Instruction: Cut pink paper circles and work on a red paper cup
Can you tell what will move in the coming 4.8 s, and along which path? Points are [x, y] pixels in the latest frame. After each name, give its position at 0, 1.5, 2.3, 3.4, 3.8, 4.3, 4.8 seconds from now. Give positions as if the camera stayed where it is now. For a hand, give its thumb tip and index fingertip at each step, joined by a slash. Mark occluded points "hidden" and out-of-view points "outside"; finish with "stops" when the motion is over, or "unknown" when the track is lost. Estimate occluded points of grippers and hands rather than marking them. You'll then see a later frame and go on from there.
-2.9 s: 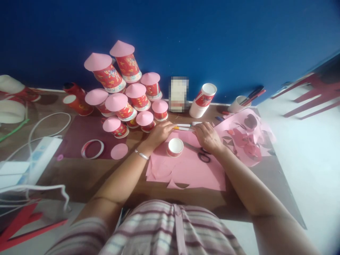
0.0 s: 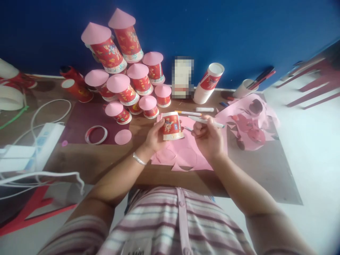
red patterned paper cup: [172, 127] [177, 126] [186, 134] [175, 132] [179, 133] stops
white marker with teal end: [206, 122] [208, 125] [202, 127] [204, 152] [202, 165] stops
white marker cap with blue tip: [169, 114] [179, 117] [193, 124] [173, 122] [177, 123] stops
left hand: [165, 117]/[175, 117] [184, 144]/[177, 117] [177, 132]/[186, 125] [178, 130]/[178, 128] [178, 132]/[179, 125] [182, 133]/[180, 129] [180, 132]/[180, 128]
right hand: [208, 118]/[203, 120] [206, 121]/[202, 117] [197, 131]/[196, 117] [194, 146]/[193, 145] [187, 155]/[187, 158] [188, 154]/[188, 156] [188, 152]/[188, 154]

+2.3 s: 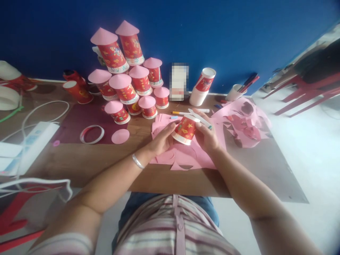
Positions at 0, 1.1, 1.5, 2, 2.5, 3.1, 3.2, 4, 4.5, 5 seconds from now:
red patterned paper cup: [185, 131] [173, 129] [177, 132] stops
white marker with teal end: [201, 119] [204, 142] [203, 156] [203, 155] [204, 155] [202, 155] [202, 155] [200, 158] stops
white marker cap with blue tip: [191, 118] [172, 118] [176, 120] stops
left hand: [177, 125]/[185, 121] [177, 124]/[177, 124] [178, 128]/[178, 122] [181, 128]/[179, 126] stops
right hand: [196, 123]/[194, 112] [193, 138]/[193, 138] [187, 149]/[187, 150] [188, 148]/[188, 149] [188, 146]/[188, 148] [187, 146]/[186, 148] [187, 146]/[187, 148] [187, 147]/[184, 148] stops

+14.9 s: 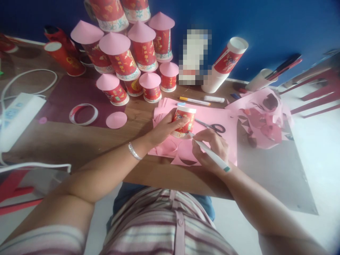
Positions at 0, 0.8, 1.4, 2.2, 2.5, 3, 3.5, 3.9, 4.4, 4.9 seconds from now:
right hand: [196, 139]/[194, 140] [197, 140]/[194, 141] [197, 141]/[193, 143] [196, 145]/[193, 148] stops

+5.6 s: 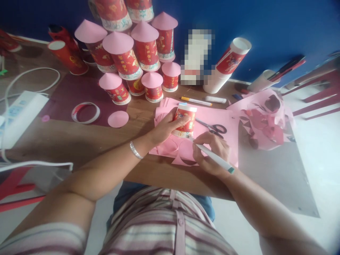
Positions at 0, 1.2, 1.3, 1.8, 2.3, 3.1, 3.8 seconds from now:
white marker with teal end: [214, 157] [211, 158] [211, 158] [211, 157] [210, 162] [211, 162] [212, 159]
right hand: [198, 144]/[195, 146] [196, 144]/[193, 146] [196, 144]/[193, 145] [197, 143]/[193, 145] [193, 149]/[191, 152] [194, 150]/[192, 152] [196, 146]/[193, 147]

